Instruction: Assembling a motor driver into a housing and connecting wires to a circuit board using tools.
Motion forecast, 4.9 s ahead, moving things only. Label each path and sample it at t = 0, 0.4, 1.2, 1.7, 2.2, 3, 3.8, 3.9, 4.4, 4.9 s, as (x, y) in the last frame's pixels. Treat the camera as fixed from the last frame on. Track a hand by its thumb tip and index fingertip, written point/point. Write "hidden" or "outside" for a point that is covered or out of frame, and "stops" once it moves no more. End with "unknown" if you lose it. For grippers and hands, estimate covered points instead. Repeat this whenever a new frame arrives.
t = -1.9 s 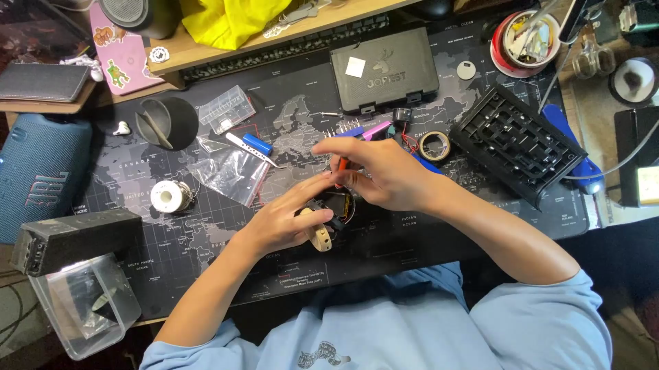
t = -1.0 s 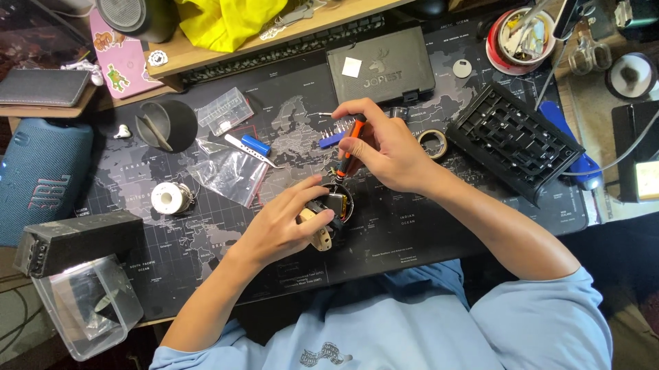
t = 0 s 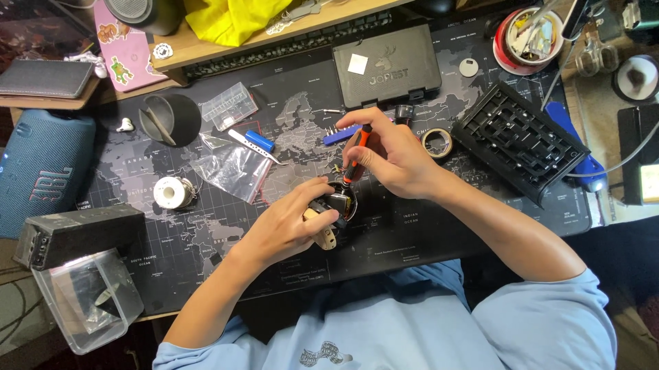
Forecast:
orange and black screwdriver: (356, 154) (360, 158) (361, 176) (379, 183) (363, 151) (376, 159) (380, 163) (381, 160) (371, 149) (362, 143)
silver cylindrical housing: (341, 201) (341, 200) (334, 179) (302, 165) (308, 171) (332, 179) (340, 176) (341, 179) (347, 189) (355, 187)
beige round cap with black inner frame: (322, 231) (325, 236) (321, 226) (297, 212) (300, 222) (310, 223) (300, 204) (295, 201) (297, 197) (306, 198)
flat silver battery with yellow tape: (338, 203) (336, 208) (334, 197) (337, 206) (335, 197) hidden hidden hidden (306, 238) (297, 239)
left hand: (323, 226)/(339, 214) (328, 224)/(336, 221) (326, 213)/(327, 219) (297, 205)/(300, 217) (298, 217)/(307, 235) (299, 208)/(296, 215) (327, 221)/(307, 180) (320, 223)/(302, 174) (284, 198)/(317, 175) (284, 189)/(319, 179)
right hand: (347, 150)/(340, 126) (349, 158)/(343, 127) (347, 201)/(350, 195) (357, 201)/(350, 208) (347, 183)/(326, 154) (338, 189)/(333, 164) (339, 188)/(342, 161) (337, 189)/(339, 161) (340, 216)/(333, 163) (350, 199)/(342, 167)

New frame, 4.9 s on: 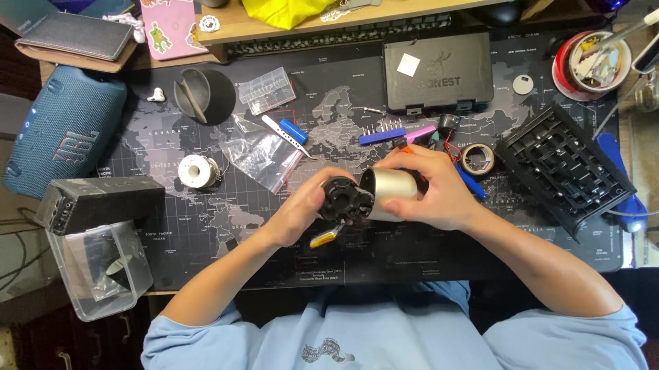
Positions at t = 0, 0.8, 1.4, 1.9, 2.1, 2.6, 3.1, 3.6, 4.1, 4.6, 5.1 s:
orange and black screwdriver: (405, 150) hidden hidden (414, 188) (442, 156) (435, 198) (417, 200) (443, 190) (397, 171) (395, 173) (394, 167)
silver cylindrical housing: (390, 194) (388, 197) (379, 193) (375, 188) (368, 186) (371, 182) (374, 180) (372, 181) (369, 186) (366, 188) (365, 180)
flat silver battery with yellow tape: (323, 238) (356, 238) (357, 243) (372, 234) (374, 225) (375, 217) (377, 221) (376, 219) (366, 224) (357, 229) (358, 219)
left hand: (318, 186)/(352, 179) (348, 231)/(352, 186) (353, 229)/(340, 172) (357, 227)/(337, 173) (356, 224)/(333, 170) (363, 220)/(338, 174) (365, 223)/(342, 178) (363, 220)/(342, 176) (360, 226)/(347, 182) (337, 240)/(335, 169) (351, 223)/(344, 183)
right hand: (385, 206)/(379, 171) (386, 188)/(367, 183) (385, 165)/(363, 171) (415, 154)/(394, 118) (459, 145)/(470, 97) (419, 202)/(416, 207) (398, 201)/(386, 206) (434, 196)/(420, 200) (374, 204)/(360, 156) (372, 197)/(356, 156) (373, 195)/(365, 156)

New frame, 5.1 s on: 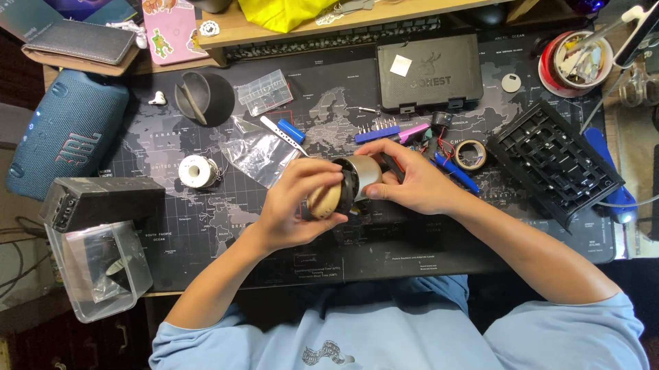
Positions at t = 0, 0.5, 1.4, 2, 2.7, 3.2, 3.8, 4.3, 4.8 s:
orange and black screwdriver: (389, 163) (387, 164) (392, 168) (378, 157) (391, 143) (390, 145) (393, 138) (389, 143) (394, 160)
silver cylindrical housing: (361, 177) (360, 179) (353, 176) (349, 185) (357, 182) (343, 181) (327, 181) (327, 187) (331, 186)
beige round cap with black inner frame: (326, 198) (322, 194) (316, 172) (323, 178) (338, 173) (348, 182) (363, 179) (374, 179) (375, 192)
left hand: (348, 215)/(341, 176) (332, 223)/(335, 169) (319, 182)/(328, 149) (322, 179)/(339, 160) (337, 197)/(334, 142) (348, 222)/(345, 147) (343, 197)/(336, 160) (352, 202)/(338, 164) (353, 210)/(344, 161)
right hand: (370, 191)/(361, 154) (366, 198)/(357, 155) (366, 178)/(352, 147) (356, 198)/(348, 169) (368, 193)/(369, 167) (372, 194)/(375, 172) (375, 219)/(364, 144) (370, 202)/(364, 157) (366, 213)/(361, 171)

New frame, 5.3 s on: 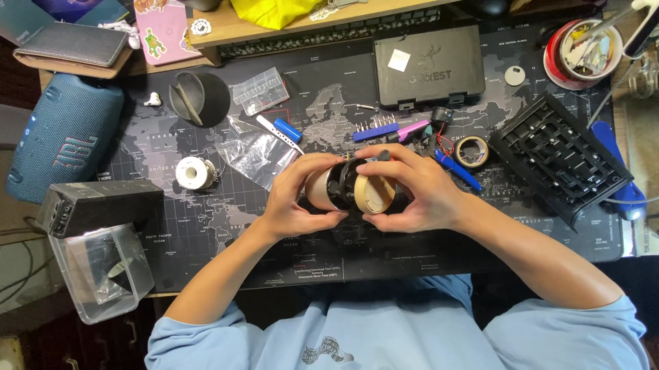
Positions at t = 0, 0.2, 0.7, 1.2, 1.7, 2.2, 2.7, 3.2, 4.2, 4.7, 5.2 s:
orange and black screwdriver: (385, 157) (390, 173) (387, 197) (387, 192) (394, 199) (395, 198) (386, 181) (382, 188) (388, 178) (392, 170) (388, 187)
silver cylindrical housing: (322, 188) (324, 195) (328, 206) (324, 202) (322, 205) (319, 206) (319, 203) (326, 210) (328, 207) (329, 203) (324, 202)
beige round cap with black inner frame: (373, 192) (365, 198) (360, 214) (356, 212) (360, 219) (361, 219) (366, 209) (370, 214) (369, 210) (370, 203) (371, 216)
left hand: (350, 211)/(335, 163) (348, 220)/(334, 169) (352, 231)/(342, 181) (355, 227)/(340, 177) (353, 232)/(331, 185) (348, 236)/(324, 189) (350, 228)/(341, 178) (356, 240)/(351, 181) (359, 242)/(345, 178) (365, 237)/(342, 177) (333, 240)/(345, 171)
right hand: (359, 213)/(354, 168) (360, 223)/(355, 185) (363, 233)/(355, 213) (355, 237)/(356, 210) (358, 239)/(361, 218) (361, 238)/(361, 214) (367, 228)/(347, 180) (362, 229)/(346, 191) (365, 232)/(352, 181) (359, 223)/(358, 176) (370, 225)/(352, 193)

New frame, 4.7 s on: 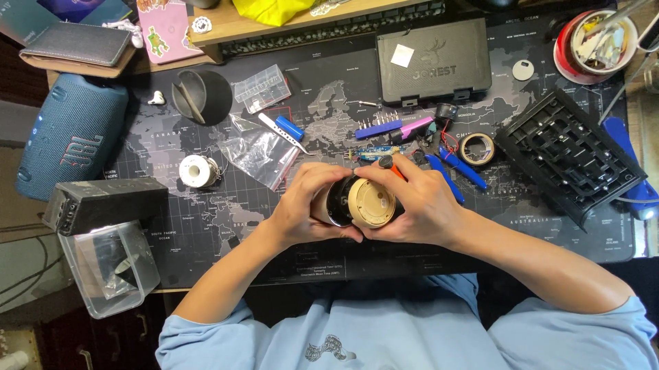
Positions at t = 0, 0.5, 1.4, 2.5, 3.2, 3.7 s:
orange and black screwdriver: (393, 169) (388, 186) (383, 183) (378, 186) (380, 186) (384, 153)
left hand: (366, 236)/(342, 176) (333, 240)/(346, 169) (338, 226)/(347, 177) (348, 223)/(338, 169) (347, 225)/(339, 168) (350, 227)/(346, 164)
right hand: (360, 222)/(358, 175) (371, 224)/(352, 192) (371, 227)/(348, 194) (362, 222)/(342, 192) (364, 223)/(348, 191) (361, 214)/(350, 168)

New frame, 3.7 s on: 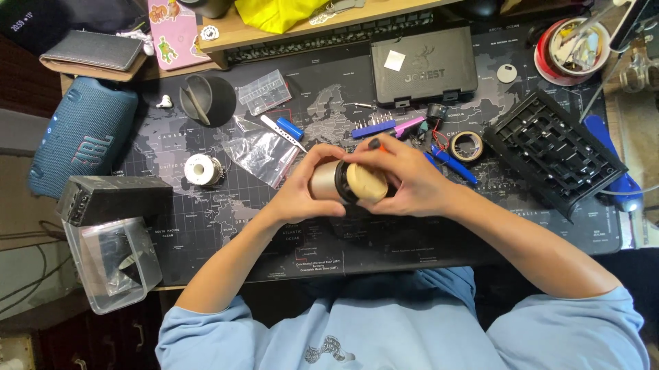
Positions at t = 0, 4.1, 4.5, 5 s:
orange and black screwdriver: (378, 145) (375, 145) (373, 149) (376, 124)
silver cylindrical housing: (326, 181) (329, 189) (326, 192) (335, 192)
beige round cap with black inner frame: (366, 182) (347, 179) (345, 181) (324, 165)
left hand: (347, 217)/(342, 157) outside/(299, 337) (347, 224)/(344, 147) (332, 198)/(323, 141)
right hand: (357, 203)/(346, 158) (365, 196)/(344, 149) (365, 205)/(353, 162) (359, 185)/(359, 152)

